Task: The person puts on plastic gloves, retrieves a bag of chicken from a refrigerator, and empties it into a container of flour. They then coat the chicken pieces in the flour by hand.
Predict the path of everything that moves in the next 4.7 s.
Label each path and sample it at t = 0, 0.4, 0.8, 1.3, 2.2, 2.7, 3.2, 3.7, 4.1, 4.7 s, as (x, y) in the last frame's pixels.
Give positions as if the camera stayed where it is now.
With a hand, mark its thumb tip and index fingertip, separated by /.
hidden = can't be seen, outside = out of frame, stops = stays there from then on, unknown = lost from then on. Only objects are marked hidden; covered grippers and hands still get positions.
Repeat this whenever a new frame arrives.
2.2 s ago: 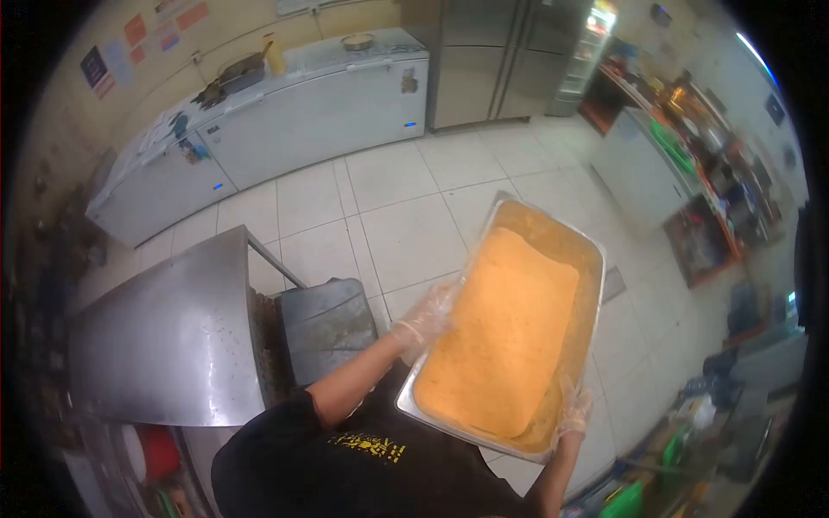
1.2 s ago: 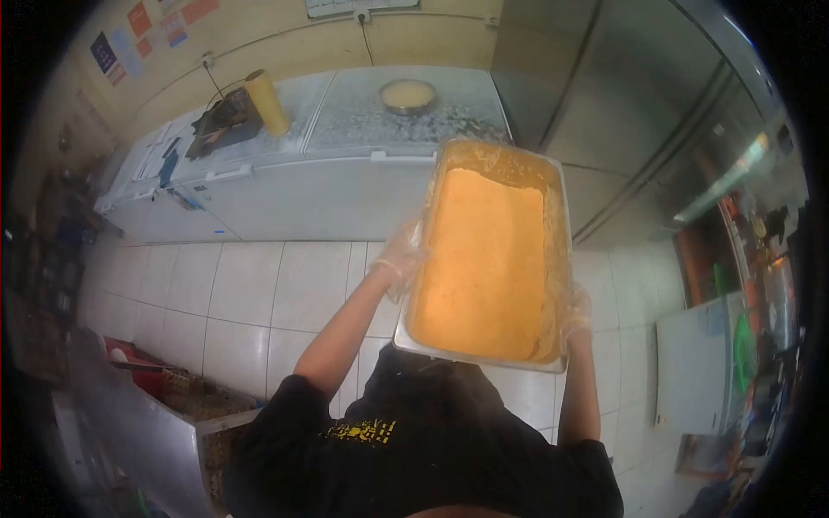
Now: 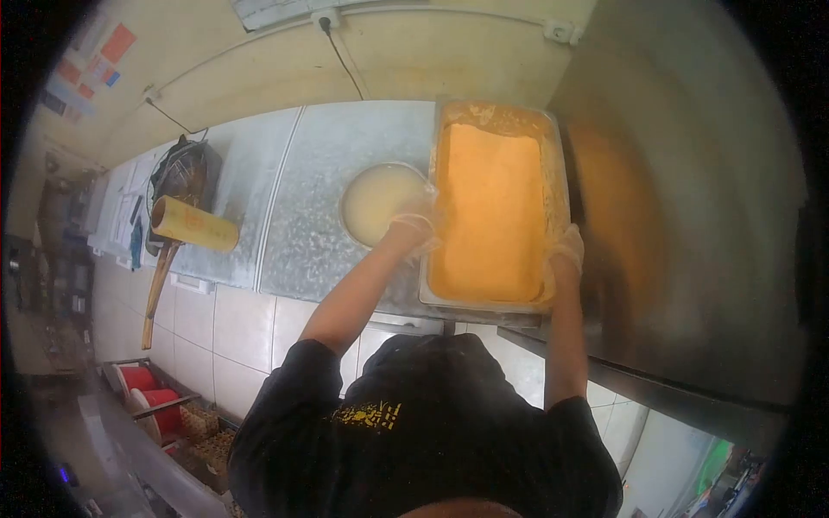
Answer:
metal tray of orange flour: (495, 211) (496, 209) (493, 201) (478, 197) (500, 254) (500, 254) (500, 254) hidden hidden hidden
small clear plastic sheet: (414, 246) (397, 258) (257, 231) (238, 209) (238, 209) hidden hidden hidden hidden hidden
left hand: (445, 218)/(433, 205) (430, 216)/(410, 203) (259, 213)/(253, 210) (269, 219)/(268, 211) (409, 409)/(410, 403) (531, 485)/(529, 483) (628, 512)/(618, 511) (685, 481)/(678, 478) (730, 415)/(722, 418) (761, 325)/(758, 320)
right hand: (562, 230)/(565, 234) (565, 233)/(577, 231) (471, 249)/(482, 243) (408, 272)/(421, 280) (445, 457)/(455, 449) (542, 506)/(544, 490) (617, 511)/(614, 505) (673, 480)/(669, 479) (717, 426)/(715, 425) (751, 357)/(748, 356)

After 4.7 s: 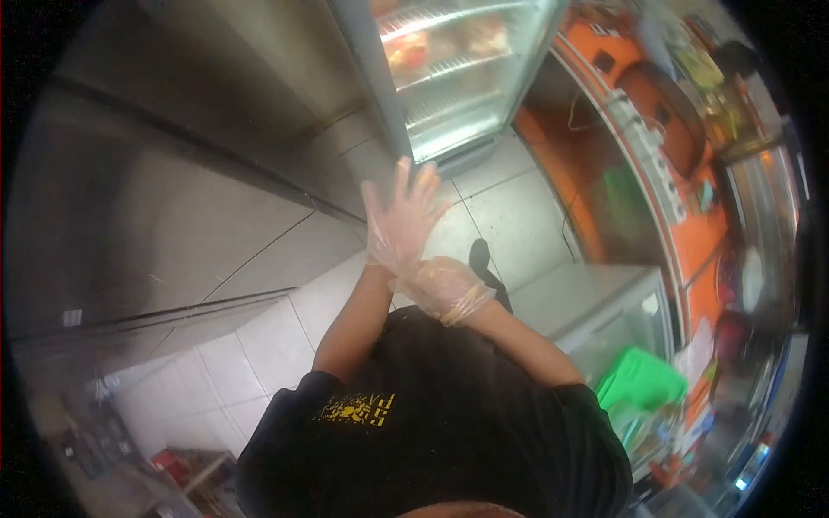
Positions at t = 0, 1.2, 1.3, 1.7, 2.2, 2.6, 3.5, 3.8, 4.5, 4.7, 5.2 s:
glass refrigerator door: (460, 71) (609, 69) (629, 93) (639, 131) (633, 127) stops
clear plastic chicken bag: hidden hidden hidden hidden hidden hidden (456, 93) (467, 106) (446, 142) (429, 155) (405, 176)
left hand: (361, 185)/(411, 160) (429, 222)/(401, 197) (401, 257)/(382, 238) (381, 286)/(372, 281) (389, 279)/(386, 287) (390, 326)/(388, 333) (382, 305)/(380, 308) (389, 242)/(384, 251) (429, 141)/(429, 140) (404, 151)/(407, 150) (387, 152)/(374, 154)
right hand: (402, 289)/(409, 283) (578, 145)/(565, 141) (603, 150)/(591, 145) (650, 194)/(646, 198) (438, 143)/(443, 137) (405, 79)/(411, 77) (450, 82)/(452, 84) (472, 98)/(475, 97) (463, 134)/(465, 129) (518, 162)/(515, 160) (554, 176)/(548, 181)

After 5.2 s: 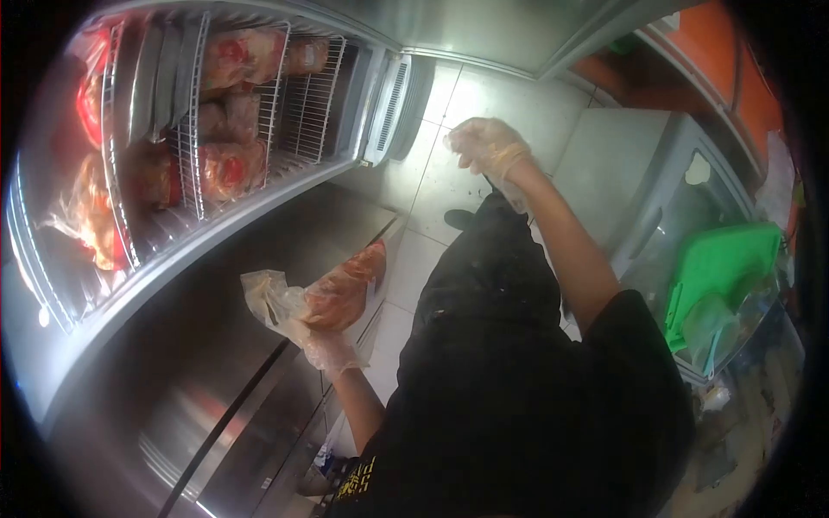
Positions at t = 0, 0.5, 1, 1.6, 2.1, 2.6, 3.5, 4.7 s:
clear plastic chicken bag: (326, 295) (343, 292) (397, 260) (397, 246) (356, 287) (322, 371) (369, 478) (304, 480)
left hand: (293, 321)/(295, 302) (308, 315)/(317, 297) (373, 274)/(370, 269) (371, 265)/(375, 260) (351, 306)/(347, 294) (332, 391)/(339, 379) (373, 473)/(370, 472) (307, 481)/(304, 480)
right hand: (449, 144)/(452, 146) (427, 190)/(438, 173) (440, 211)/(449, 211) (439, 216)/(447, 216) (398, 264)/(409, 234) (326, 382)/(325, 374) (362, 485)/(367, 481) (303, 480)/(304, 478)

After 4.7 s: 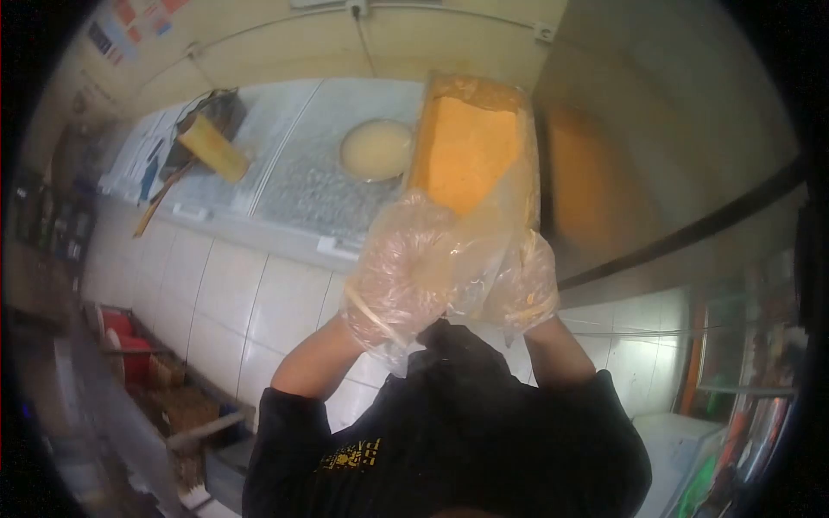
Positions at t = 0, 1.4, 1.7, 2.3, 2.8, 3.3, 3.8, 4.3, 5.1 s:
clear plastic chicken bag: (482, 253) (467, 73) (465, 77) (463, 99) (471, 93) (460, 85) (449, 59) (459, 76) (466, 63)
raw chicken pieces: hidden hidden hidden hidden (476, 102) (504, 140) (458, 141) stops
left hand: (467, 275)/(465, 246) (433, 73)/(443, 72) (410, 81)/(426, 86) (455, 87)/(484, 97) (468, 86)/(481, 89) (461, 77)/(470, 79) (448, 54)/(454, 54) (456, 72)/(461, 69) (475, 74)/(472, 59)
right hand: (488, 246)/(472, 247) (494, 61)/(491, 83) (481, 60)/(486, 78) (477, 115)/(486, 113) (465, 122)/(504, 110) (506, 158)/(526, 156) (506, 148)/(515, 136) (463, 114)/(497, 101) (484, 126)/(487, 129)

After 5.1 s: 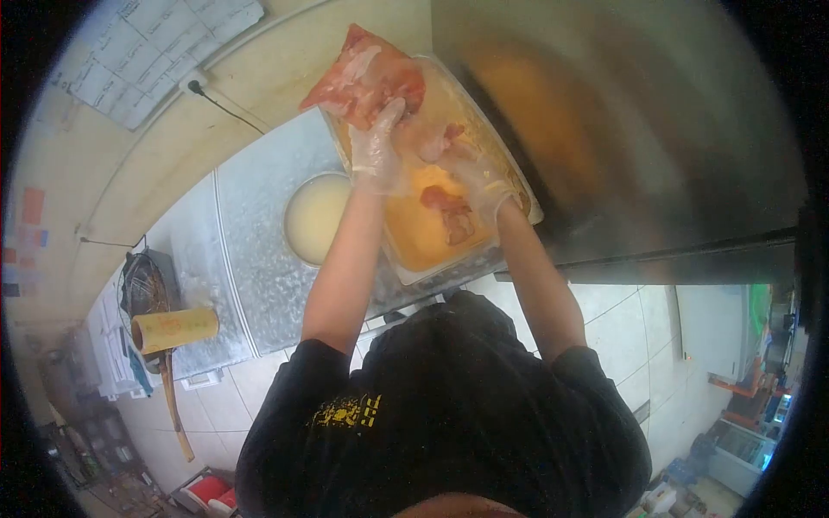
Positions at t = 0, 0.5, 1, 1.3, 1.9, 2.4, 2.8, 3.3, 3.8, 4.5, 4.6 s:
clear plastic chicken bag: (378, 93) (378, 75) (386, 109) (384, 118) (390, 113) (384, 102) (343, 87) (359, 93) (390, 109) stops
left hand: (402, 105)/(379, 80) (413, 100)/(389, 73) (399, 120)/(380, 92) (385, 122)/(370, 104) (393, 118)/(376, 100) (391, 103)/(364, 100) (349, 80)/(322, 79) (358, 91)/(361, 75) (391, 112)/(376, 94) (379, 103)/(378, 92) (362, 105)/(374, 100)
right hand: (441, 155)/(440, 148) (444, 155)/(457, 143) (423, 126)/(423, 117) (390, 149)/(399, 133) (417, 132)/(419, 118) (423, 189)/(420, 148) (467, 180)/(473, 156) (435, 163)/(435, 146) (403, 142)/(402, 120) (398, 148)/(393, 131) (404, 153)/(398, 141)

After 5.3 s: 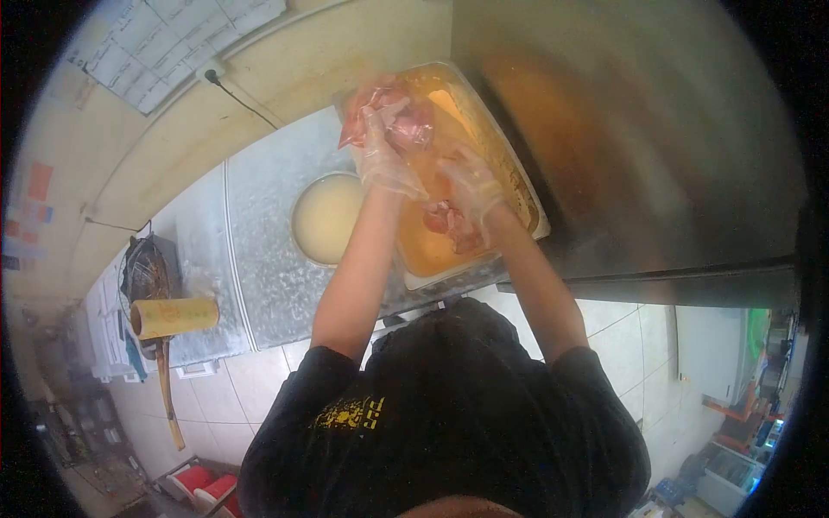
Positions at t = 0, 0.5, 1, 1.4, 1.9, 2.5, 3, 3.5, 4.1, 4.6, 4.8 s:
clear plastic chicken bag: (391, 119) (369, 100) (364, 100) (407, 110) (383, 105) (381, 107) (452, 145) (479, 170) outside outside outside
left hand: (365, 109)/(381, 100) (337, 88)/(354, 76) (333, 87)/(357, 71) (371, 88)/(393, 82) (335, 76)/(345, 68) (308, 95)/(331, 78) (450, 165)/(450, 132) (430, 358)/(406, 321) outside (533, 514)/(535, 508) (532, 516)/(535, 509)
right hand: (442, 163)/(436, 153) (451, 177)/(454, 159) (469, 177)/(464, 154) (427, 150)/(426, 136) (441, 181)/(449, 161) (464, 141)/(449, 138) (466, 128)/(445, 130) (450, 195)/(435, 189) outside outside outside

